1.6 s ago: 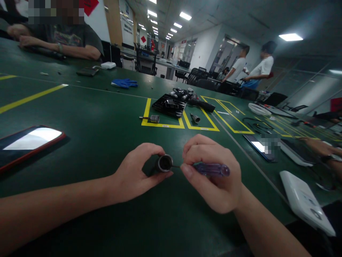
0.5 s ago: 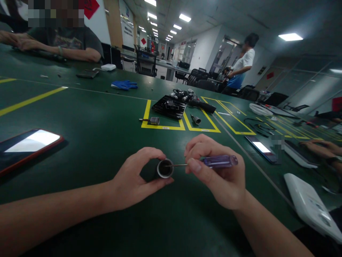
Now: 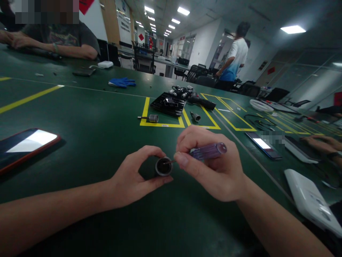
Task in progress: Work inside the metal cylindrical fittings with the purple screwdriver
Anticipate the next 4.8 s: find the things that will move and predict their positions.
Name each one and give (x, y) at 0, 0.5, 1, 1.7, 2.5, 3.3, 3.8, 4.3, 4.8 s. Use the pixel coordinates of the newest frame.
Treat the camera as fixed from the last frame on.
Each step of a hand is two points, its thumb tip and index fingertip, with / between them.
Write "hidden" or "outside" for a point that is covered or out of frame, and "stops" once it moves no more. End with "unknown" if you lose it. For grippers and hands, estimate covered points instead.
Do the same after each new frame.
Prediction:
purple-handled screwdriver: (198, 153) (201, 165) (203, 162) (203, 163) (203, 159) (199, 160) (203, 157) (203, 158) (203, 160)
right hand: (177, 160)/(185, 168) (183, 171)/(186, 175) (187, 168)/(190, 174) (188, 169)/(191, 175) (186, 163)/(191, 171) (182, 165)/(187, 170) (187, 160)/(194, 168) (188, 162)/(194, 170) (188, 164)/(194, 171)

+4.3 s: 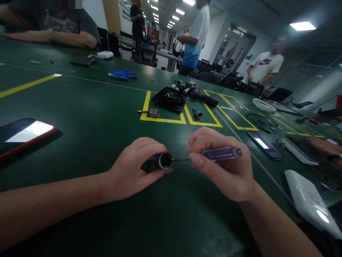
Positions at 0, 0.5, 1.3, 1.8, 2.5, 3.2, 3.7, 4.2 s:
purple-handled screwdriver: (208, 156) (208, 158) (207, 157) (205, 156) (218, 149) hidden hidden hidden
dark metal cylindrical fitting: (161, 161) (161, 161) (162, 160) (161, 160) (160, 157) (160, 147) (161, 148) hidden
left hand: (167, 168)/(168, 157) (167, 167)/(167, 156) (167, 166)/(167, 156) (167, 166)/(168, 155) (165, 165)/(165, 151) (165, 154)/(161, 139) (166, 155)/(162, 139) unknown
right hand: (192, 159)/(198, 168) (191, 161)/(198, 170) (190, 161)/(196, 169) (187, 161)/(193, 167) (204, 148)/(207, 156) unknown

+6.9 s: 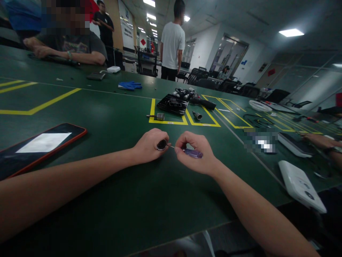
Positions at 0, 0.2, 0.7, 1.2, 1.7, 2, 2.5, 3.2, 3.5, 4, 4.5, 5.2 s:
purple-handled screwdriver: (186, 151) (187, 147) (189, 144) (188, 144) (188, 147) (188, 144) (189, 147) (188, 148) (188, 148) (187, 149) (188, 148) (189, 144)
right hand: (176, 151)/(179, 153) (177, 147)/(181, 149) (179, 144)/(183, 145) (178, 144)/(182, 145) (178, 147)/(182, 148) (177, 144)/(182, 145) (178, 146)/(183, 148) (177, 148)/(182, 150) (178, 145)/(183, 148) (177, 148)/(181, 150) (178, 148)/(183, 149) (179, 144)/(183, 145)

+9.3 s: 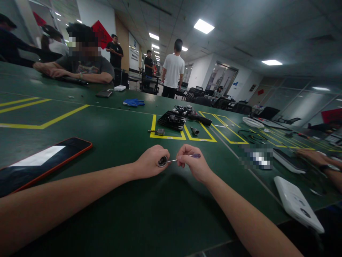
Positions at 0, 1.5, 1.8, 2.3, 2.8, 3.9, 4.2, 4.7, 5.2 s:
purple-handled screwdriver: (185, 158) (187, 163) (187, 163) (185, 165) (187, 161) (188, 161) (187, 162) (186, 160) (191, 155)
right hand: (178, 158)/(180, 159) (179, 162)/(182, 165) (179, 163)/(182, 165) (177, 164)/(181, 167) (178, 161)/(181, 163) (179, 161)/(182, 163) (179, 162)/(183, 165) (178, 161)/(181, 163) (184, 155)/(186, 156)

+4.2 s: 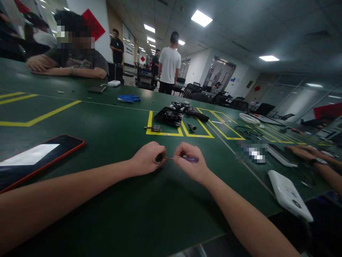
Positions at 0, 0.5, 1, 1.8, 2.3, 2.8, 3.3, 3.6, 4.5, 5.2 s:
purple-handled screwdriver: (183, 158) (183, 157) (187, 152) (212, 140) (207, 141) (236, 131) (235, 127) (234, 129) (211, 153) (212, 158)
dark metal cylindrical fitting: (159, 158) (159, 158) (159, 157) (154, 112) (154, 114) (153, 117) stops
dark metal cylindrical fitting: (192, 127) (192, 127) (192, 127) (192, 127) (192, 127) (192, 127) (197, 126) (200, 126) (179, 152) (180, 153)
left hand: (165, 160)/(162, 159) (165, 160)/(163, 160) (168, 160)/(163, 158) (158, 115)/(156, 112) (155, 121)/(153, 119) unknown
right hand: (175, 158)/(179, 162) (174, 157)/(177, 159) (180, 152)/(183, 153) (202, 137)/(205, 139) (198, 138)/(201, 141) (227, 128)/(230, 130) (242, 117)/(236, 115) (232, 121)/(235, 126) (201, 143)/(202, 156) (198, 149)/(203, 162)

